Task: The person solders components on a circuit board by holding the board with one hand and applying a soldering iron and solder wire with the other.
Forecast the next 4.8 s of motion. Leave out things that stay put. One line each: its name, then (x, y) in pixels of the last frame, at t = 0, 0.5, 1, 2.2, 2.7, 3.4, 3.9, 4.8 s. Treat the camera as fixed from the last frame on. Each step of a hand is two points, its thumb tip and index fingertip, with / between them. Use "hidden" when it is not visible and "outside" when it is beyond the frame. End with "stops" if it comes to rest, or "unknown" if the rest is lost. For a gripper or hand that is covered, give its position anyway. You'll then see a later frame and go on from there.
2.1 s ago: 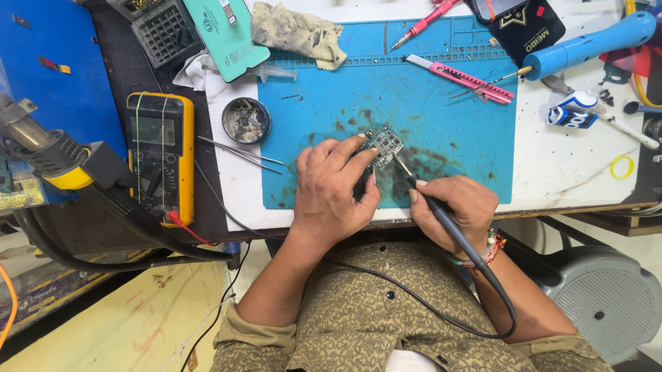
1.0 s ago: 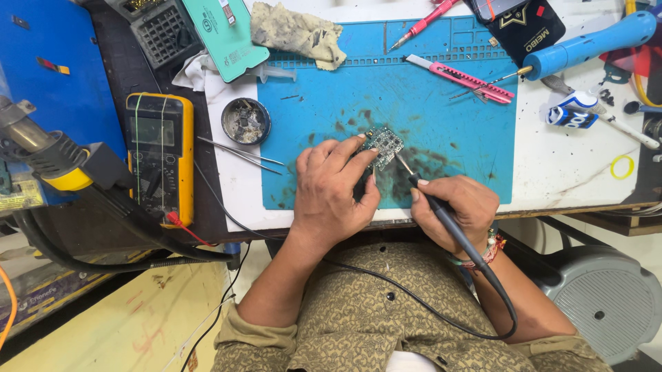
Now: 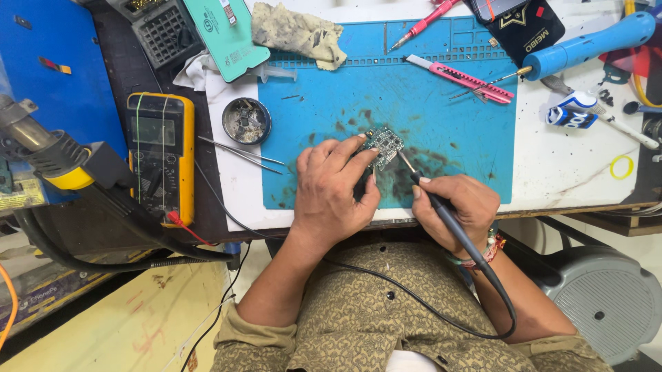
dark grey corded soldering iron: (447, 217) (448, 216) (454, 215) (92, 153) outside outside (54, 59) (54, 59)
black soldering iron stand with grid tray: (161, 29) (161, 29) (161, 29) (161, 29) (161, 29) (161, 29) (152, 42) (148, 46)
left hand: (372, 181)/(374, 150) (372, 181)/(374, 151) (373, 181)/(373, 150) (140, 74)/(114, 60) outside (141, 20)/outside (194, 60)/(133, 43) (189, 53)/(117, 39)
right hand: (418, 187)/(427, 181) (418, 186)/(427, 180) (425, 183)/(434, 176) (410, 205)/(431, 183) (419, 198)/(433, 188) stops

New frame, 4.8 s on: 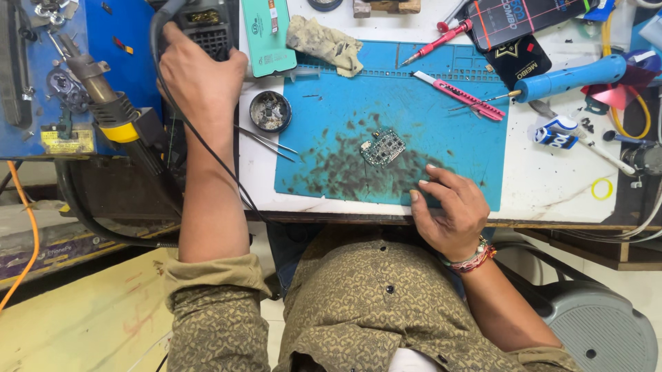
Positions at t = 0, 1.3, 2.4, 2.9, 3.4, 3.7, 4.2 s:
metal tweezers: (264, 142) (264, 142) (264, 142) (260, 159) (377, 208) (429, 178) (486, 112)
left hand: (234, 50)/(179, 32) (201, 68)/(190, 47) (278, 193)/(283, 171) (291, 170)/(301, 149) (363, 222)/(364, 221) (389, 223)/(389, 222) unknown
right hand: (415, 190)/(425, 183) (413, 190)/(424, 184) (413, 191)/(421, 184) (412, 190)/(420, 185) (405, 211)/(408, 204) (440, 181)/(428, 176) (483, 144)/(507, 128)

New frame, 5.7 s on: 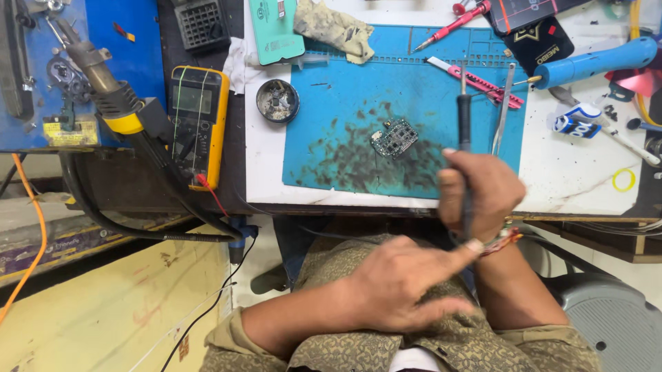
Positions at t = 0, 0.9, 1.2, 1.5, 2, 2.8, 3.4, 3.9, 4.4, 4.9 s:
dark grey corded soldering iron: (465, 150) (478, 178) (478, 168) (485, 178) (462, 190) (438, 192) stops
left hand: (465, 302)/(468, 236) (387, 160)/(370, 119) (386, 160)/(371, 119) (387, 159)/(372, 118) (386, 158)/(375, 125) (384, 159)/(379, 140) stops
right hand: (439, 165)/(452, 145) (466, 171)/(469, 159) (480, 163)/(478, 155) (484, 164)/(479, 163) (449, 175)/(459, 165) (418, 180)/(428, 174) (416, 180)/(427, 175) stops

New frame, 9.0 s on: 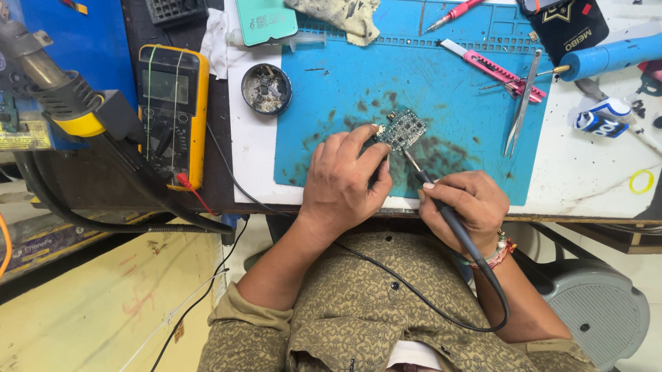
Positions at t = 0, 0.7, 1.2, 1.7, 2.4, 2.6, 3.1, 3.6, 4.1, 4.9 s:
dark grey corded soldering iron: (447, 213) (448, 212) (448, 214) (448, 213) (448, 213) (447, 214) (446, 213) (445, 215) (445, 216) (461, 216)
right hand: (423, 191)/(432, 185) (425, 190)/(433, 184) (423, 191)/(431, 186) (423, 191)/(431, 185) (423, 191)/(430, 186) (423, 191)/(431, 186) (422, 192)/(430, 187) (421, 192)/(429, 188) (420, 193)/(428, 189) (442, 192)/(455, 187)

